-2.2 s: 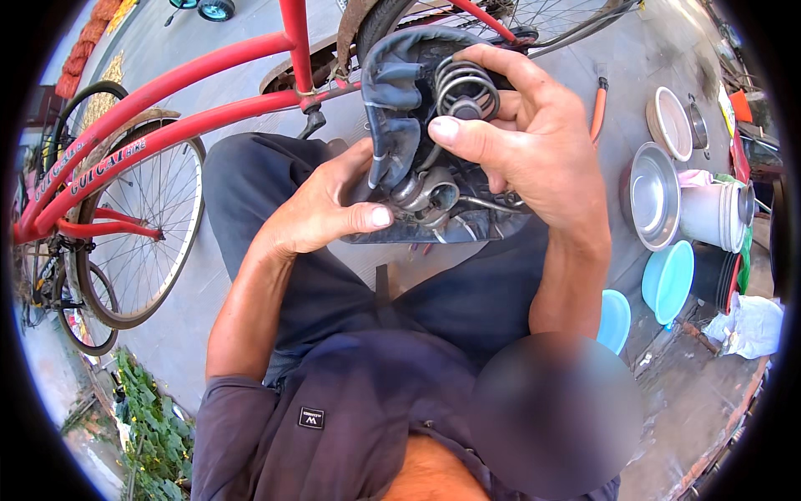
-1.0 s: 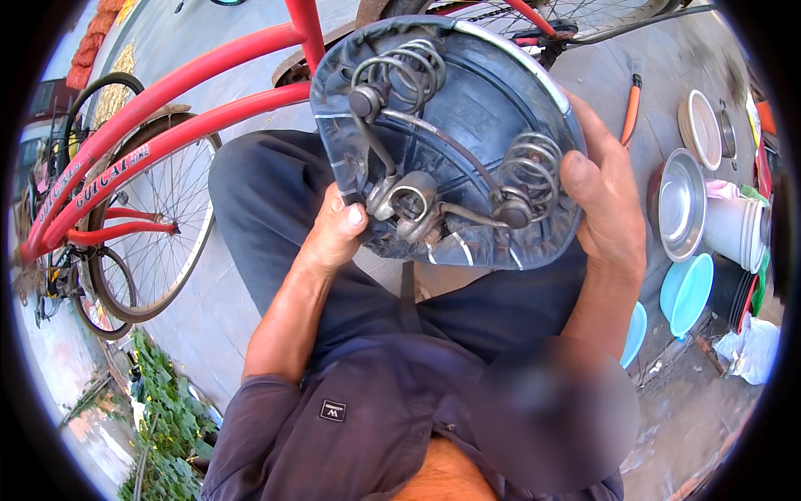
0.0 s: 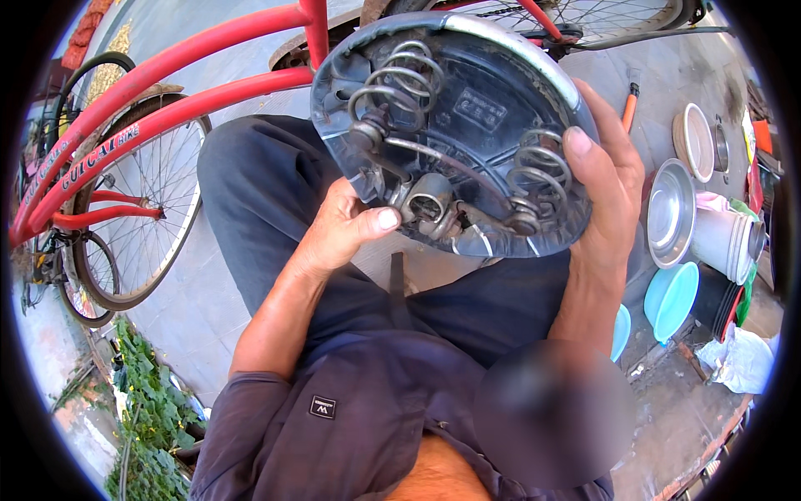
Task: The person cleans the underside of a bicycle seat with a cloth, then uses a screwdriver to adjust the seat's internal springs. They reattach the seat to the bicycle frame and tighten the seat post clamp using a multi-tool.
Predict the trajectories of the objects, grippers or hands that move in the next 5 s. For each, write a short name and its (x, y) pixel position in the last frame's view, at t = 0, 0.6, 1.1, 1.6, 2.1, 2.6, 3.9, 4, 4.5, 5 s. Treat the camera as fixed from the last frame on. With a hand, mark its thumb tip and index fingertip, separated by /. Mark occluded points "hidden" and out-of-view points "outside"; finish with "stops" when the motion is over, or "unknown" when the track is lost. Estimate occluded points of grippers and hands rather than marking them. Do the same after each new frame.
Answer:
black bicycle saddle with springs: (451, 138) (450, 154) (410, 134) (419, 131) (418, 121) (398, 141) hidden hidden hidden hidden
left hand: (394, 215)/(414, 174) (371, 192)/(423, 178) (368, 172)/(408, 156) (411, 189)/(402, 146) (419, 177)/(396, 146) (369, 181)/(392, 156) unknown
right hand: (573, 131)/(556, 82) (580, 105)/(533, 79) (444, 233)/(464, 161) (422, 222)/(434, 151) (420, 207)/(434, 149) (524, 121)/(533, 99) unknown

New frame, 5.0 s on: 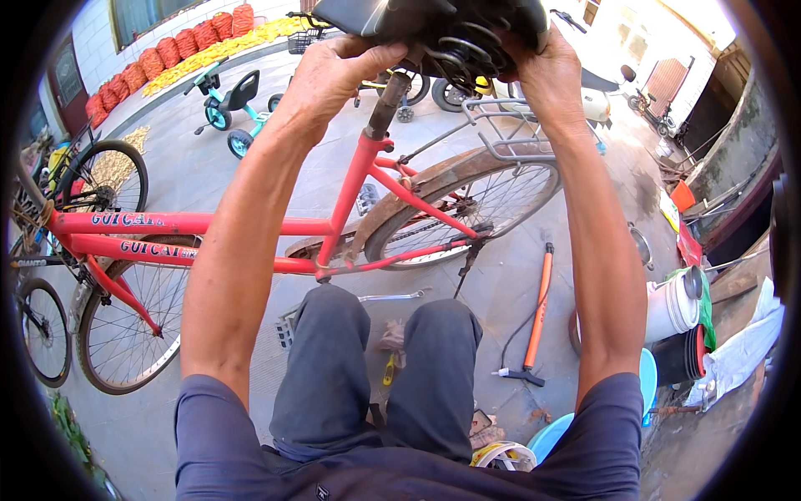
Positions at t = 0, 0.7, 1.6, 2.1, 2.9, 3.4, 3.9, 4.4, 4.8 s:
black bicycle saddle with springs: (448, 25) (445, 34) (463, 47) (459, 68) (458, 58) (478, 45) (475, 48) (469, 50) (466, 49)
left hand: (410, 59)/(390, 59) (375, 63)/(387, 55) (383, 62)/(389, 53) (393, 59)/(399, 59) (389, 65)/(391, 63) (383, 57)/(400, 49) (375, 46)/(395, 34) (366, 51)/(384, 36) (363, 70)/(383, 42)
right hand: (500, 26)/(503, 2) (501, 48)/(500, 34) (488, 73)/(496, 58) (495, 87)/(492, 55) (524, 25)/(498, 44) (521, 61)/(493, 62) (519, 67)/(491, 67) (518, 55)/(490, 60) (524, 52)/(498, 52)

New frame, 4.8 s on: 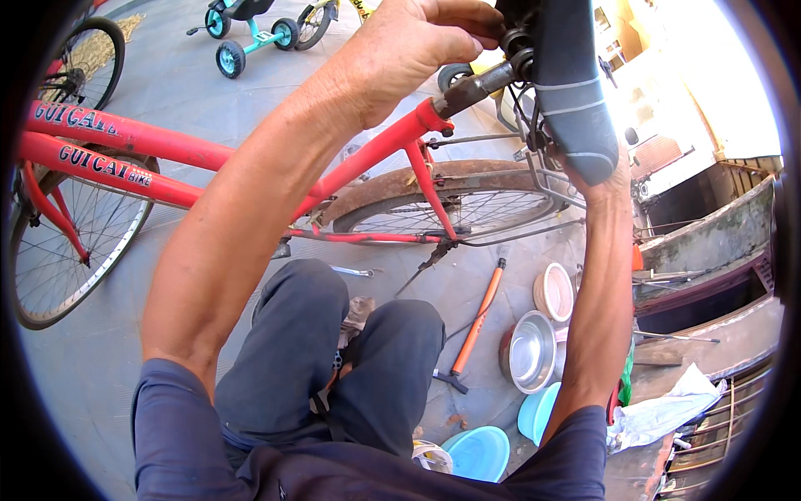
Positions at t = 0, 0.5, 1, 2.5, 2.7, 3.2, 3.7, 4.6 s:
black bicycle saddle with springs: (571, 78) (573, 68) (579, 71) (565, 73) (570, 71) (567, 68) (556, 52) (542, 61)
left hand: (485, 41)/(510, 24) (528, 93)/(503, 31) (536, 87)/(508, 32) (525, 92)/(495, 42) (527, 98)/(502, 42) (522, 99)/(501, 47) (489, 120)/(469, 104) (486, 118)/(465, 100)
right hand: (603, 105)/(579, 90) (607, 101)/(579, 90) (620, 104)/(594, 92) (616, 84)/(584, 95) (600, 99)/(573, 103) (548, 52)/(563, 22) (534, 45)/(549, 21) (498, 50)/(521, 29)

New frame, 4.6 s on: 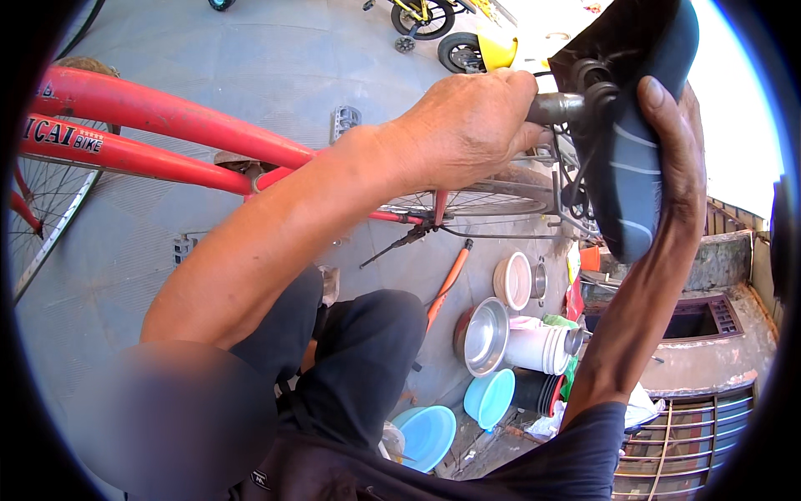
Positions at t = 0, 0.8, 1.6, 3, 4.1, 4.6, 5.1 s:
black bicycle saddle with springs: (628, 113) (617, 113) (583, 108) (576, 79) (565, 24) outside outside
left hand: (539, 139)/(519, 109) (531, 133)/(514, 108) outside unknown
right hand: (615, 100)/(609, 61) (604, 99)/(590, 42) (661, 202)/(591, 142) (657, 166)/(601, 134) (467, 182)/(438, 166) (443, 158)/(443, 161) (415, 124)/(440, 107)

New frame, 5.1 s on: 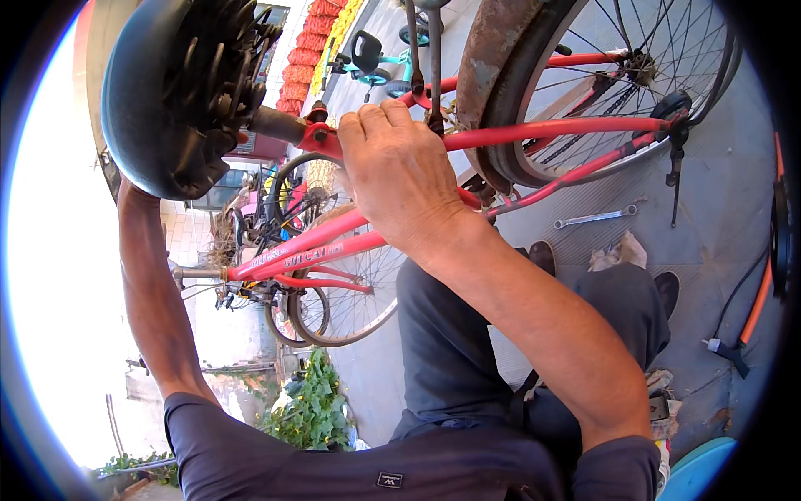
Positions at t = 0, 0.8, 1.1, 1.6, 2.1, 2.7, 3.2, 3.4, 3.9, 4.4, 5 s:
black bicycle saddle with springs: (175, 94) (188, 89) (176, 88) (190, 89) (187, 90) (196, 89) (201, 98) (204, 90) (201, 88) (200, 88) (227, 82)
left hand: (171, 79)/(223, 80) (176, 90)/(222, 86) (175, 85)/(231, 86) (154, 81)/(221, 92) (147, 84)/(216, 93) (143, 83)/(200, 84) (150, 79)/(197, 67) (149, 73)/(198, 70) (157, 62)/(212, 64) (147, 83)/(200, 67) (168, 67)/(216, 64)
right hand: (352, 160)/(355, 125) (370, 149)/(366, 127) (381, 152)/(368, 127) (383, 150)/(373, 128) (381, 155)/(370, 132) (384, 156)/(372, 133) (372, 149)/(367, 130) (376, 147)/(371, 130) (377, 149)/(368, 128) (375, 147)/(366, 125) (378, 145)/(372, 130)

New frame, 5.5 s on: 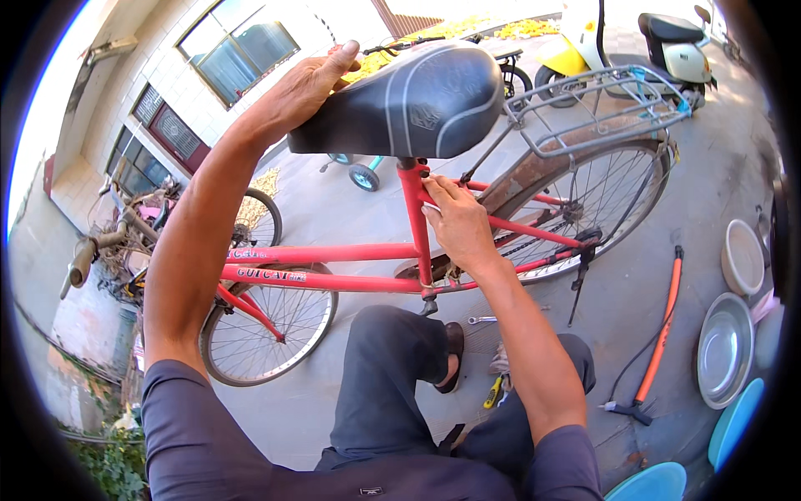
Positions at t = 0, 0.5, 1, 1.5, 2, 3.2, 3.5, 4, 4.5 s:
black bicycle saddle with springs: (407, 104) (416, 104) (409, 106) (409, 107) (428, 97) (385, 103) (391, 104) (383, 110) (407, 101)
left hand: (350, 45)/(354, 75) (322, 80)/(336, 96) (334, 90)/(350, 109) (339, 92)/(348, 115) (332, 92)/(350, 111) (341, 79)/(344, 93) (349, 83)/(347, 96) (312, 103)/(322, 90) (370, 100)/(357, 94)
right hand: (428, 206)/(428, 180) (514, 110)/(511, 108) (469, 42)/(491, 50) outside (346, 102)/(372, 91) (440, 358)/(441, 357) (442, 357)/(447, 357) (437, 360)/(446, 357) (431, 359)/(440, 357)

